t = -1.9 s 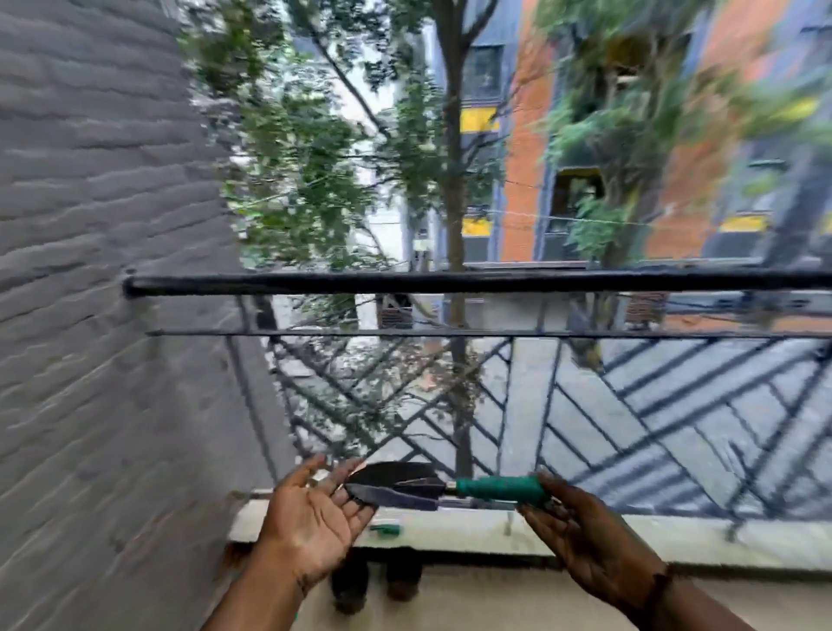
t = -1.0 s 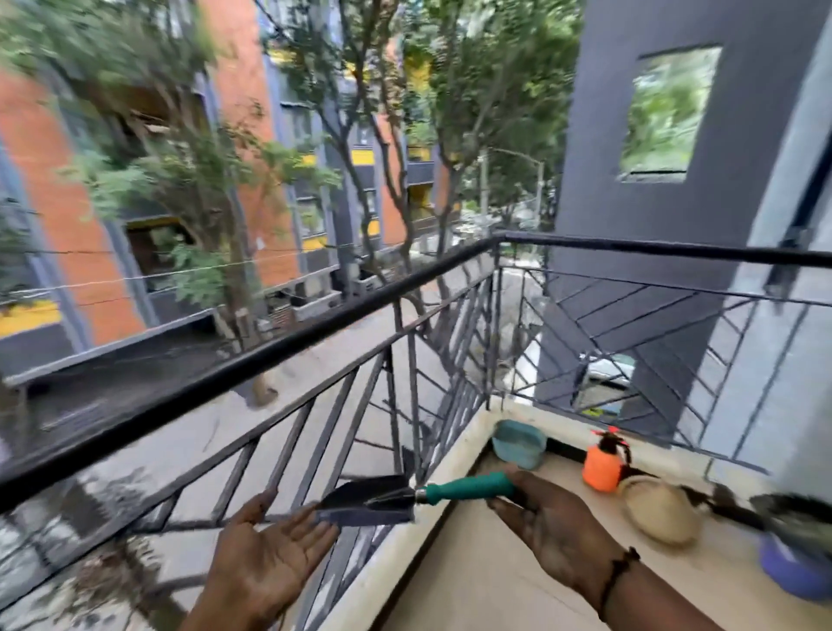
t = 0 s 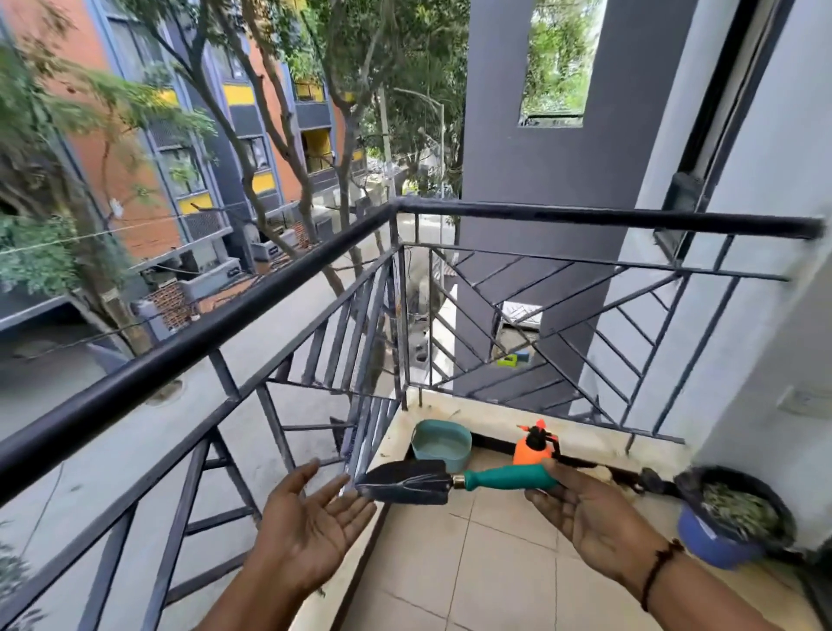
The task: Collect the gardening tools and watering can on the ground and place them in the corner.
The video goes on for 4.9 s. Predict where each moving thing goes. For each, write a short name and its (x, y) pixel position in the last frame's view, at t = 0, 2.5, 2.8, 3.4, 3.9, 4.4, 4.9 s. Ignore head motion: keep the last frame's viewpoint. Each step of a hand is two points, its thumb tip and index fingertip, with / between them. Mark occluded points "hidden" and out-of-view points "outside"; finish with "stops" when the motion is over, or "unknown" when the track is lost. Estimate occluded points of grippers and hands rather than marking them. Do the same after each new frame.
garden trowel with teal handle: (455, 481) (443, 440) (443, 445) (449, 446) (449, 446) hidden hidden
left hand: (327, 464)/(360, 476) (431, 449)/(429, 451) (432, 455)/(424, 470) (455, 447)/(442, 458) (434, 443)/(403, 447) outside unknown
right hand: (541, 469)/(534, 470) (464, 432)/(464, 437) (462, 440)/(466, 441) (472, 443)/(469, 441) (443, 426)/(425, 419) outside unknown

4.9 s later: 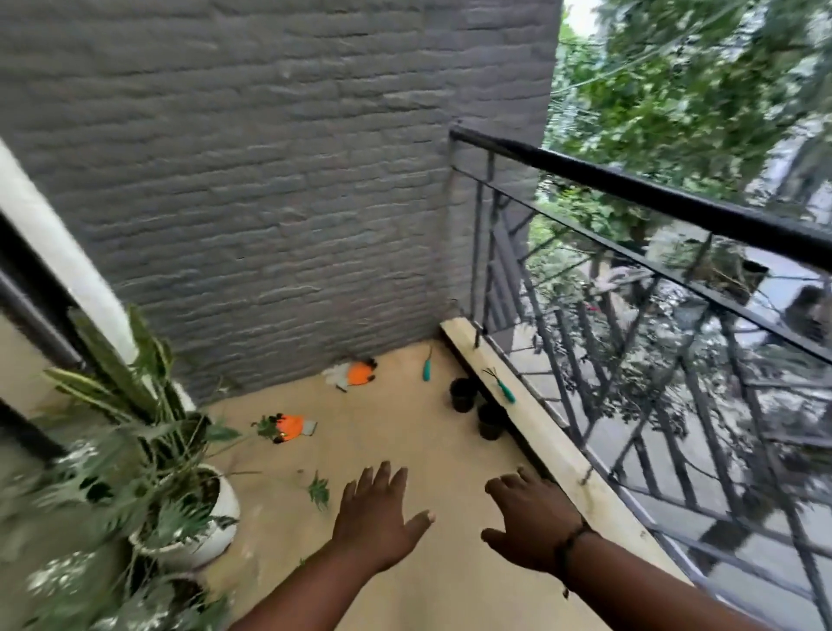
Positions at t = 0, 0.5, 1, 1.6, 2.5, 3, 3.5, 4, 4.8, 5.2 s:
thin weeder with teal handle: (428, 364) (428, 364) (428, 364) (428, 364) (428, 364) (428, 364) (428, 364) (419, 366) (438, 316) (425, 287)
left hand: (431, 508)/(403, 461) (353, 415)/(322, 403) (324, 327)/(310, 315) (382, 296)/(372, 291) (419, 365)/(414, 364) (413, 375)/(408, 372) (425, 377)/(425, 371) (424, 371)/(425, 369) (422, 284)/(429, 302) (405, 231)/(419, 248)
right hand: (479, 530)/(486, 487) (415, 387)/(416, 366) (381, 324)/(392, 316) (430, 306)/(435, 300) (456, 372)/(463, 374) (436, 384)/(442, 385) (430, 374)/(433, 372) (440, 369)/(443, 370) (439, 307)/(443, 308) (414, 271)/(422, 263)

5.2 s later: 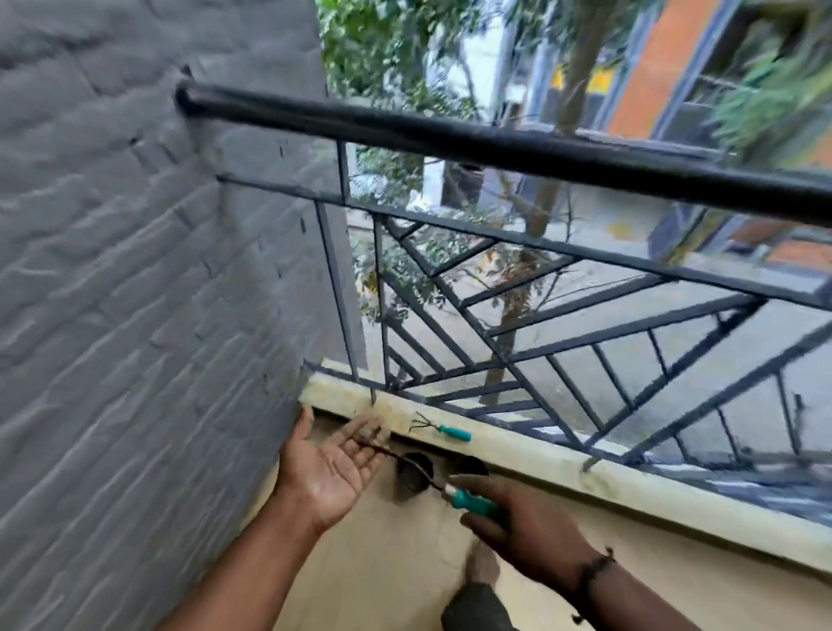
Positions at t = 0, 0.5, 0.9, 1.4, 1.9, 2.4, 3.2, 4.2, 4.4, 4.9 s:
thin weeder with teal handle: (439, 488) outside outside hidden outside outside outside outside outside outside
left hand: (310, 404)/(369, 417) (650, 532)/(680, 546) outside outside outside outside outside outside outside outside
right hand: (458, 518)/(443, 473) outside outside unknown

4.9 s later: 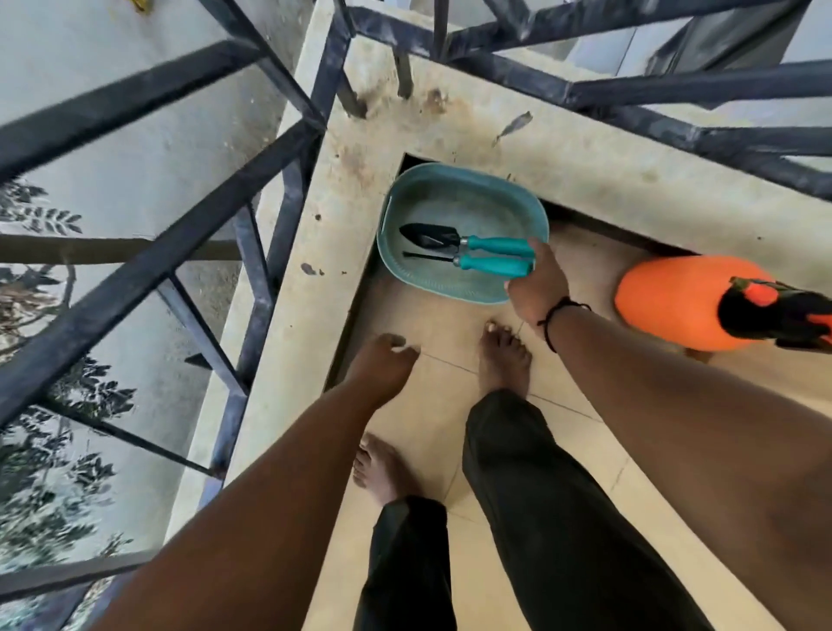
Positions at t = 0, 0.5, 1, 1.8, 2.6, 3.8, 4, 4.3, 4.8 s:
left hand: (417, 344)/(405, 342) (367, 554)/(368, 507) unknown
right hand: (511, 283)/(522, 248) (532, 472)/(522, 370) unknown

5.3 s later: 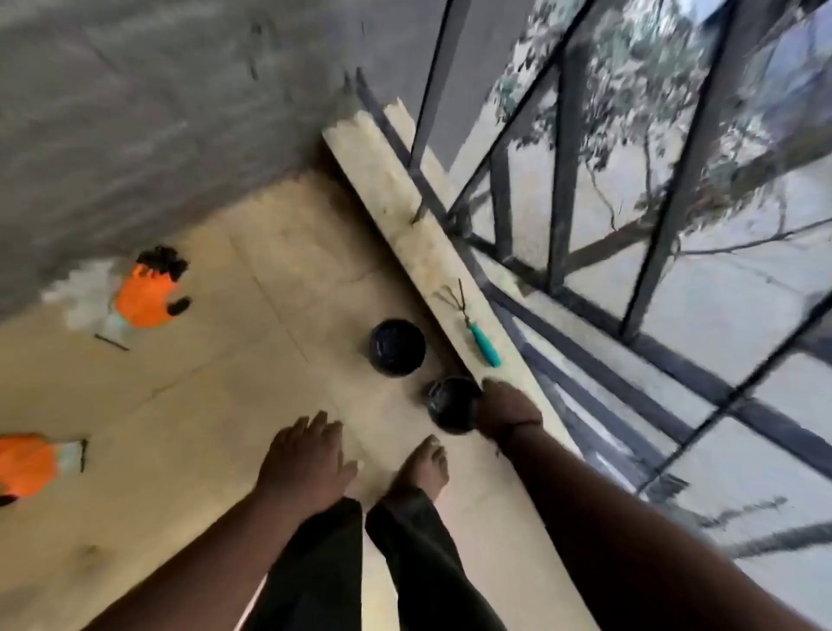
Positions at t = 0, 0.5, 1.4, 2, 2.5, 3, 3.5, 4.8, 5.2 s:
three-pronged hand cultivator with teal handle: (471, 325) (466, 329) (469, 515) hidden hidden hidden hidden outside outside
left hand: (361, 459)/(343, 423) (368, 470)/(355, 435) (412, 181)/(448, 295) unknown
right hand: (472, 403)/(479, 390) (481, 354)/(488, 343) outside/(528, 572) unknown

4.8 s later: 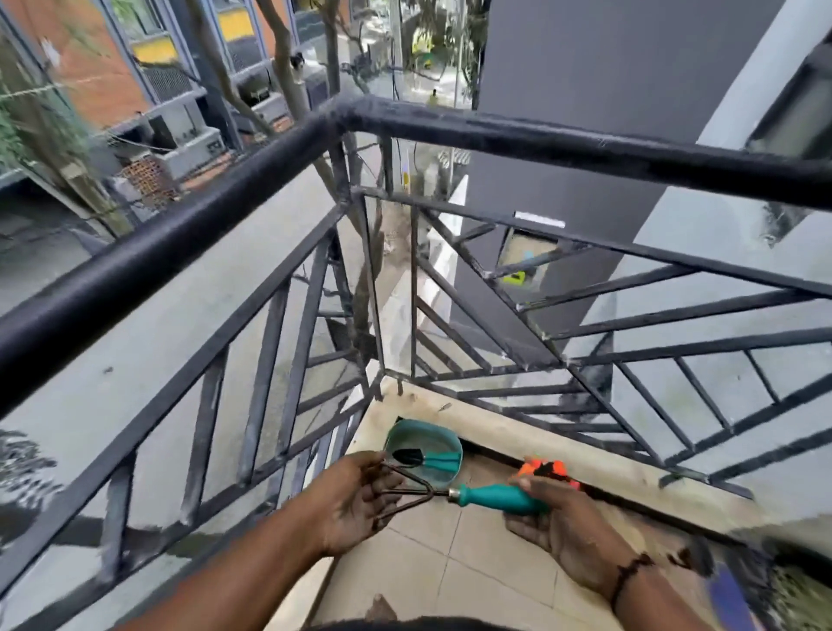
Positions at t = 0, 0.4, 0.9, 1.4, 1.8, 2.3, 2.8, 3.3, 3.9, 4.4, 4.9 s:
three-pronged hand cultivator with teal handle: (459, 496) (441, 492) (434, 448) (430, 442) (434, 448) (434, 448) hidden hidden hidden hidden hidden
left hand: (387, 463)/(396, 476) (405, 452)/(408, 464) (406, 444)/(405, 442) (401, 427)/(403, 429) (419, 485)/(415, 476) (406, 531)/(374, 514) outside unknown
right hand: (513, 494)/(509, 491) (480, 463)/(476, 477) (453, 437)/(453, 433) (447, 443)/(447, 438) (442, 477)/(438, 461) (425, 502)/(401, 490) outside unknown

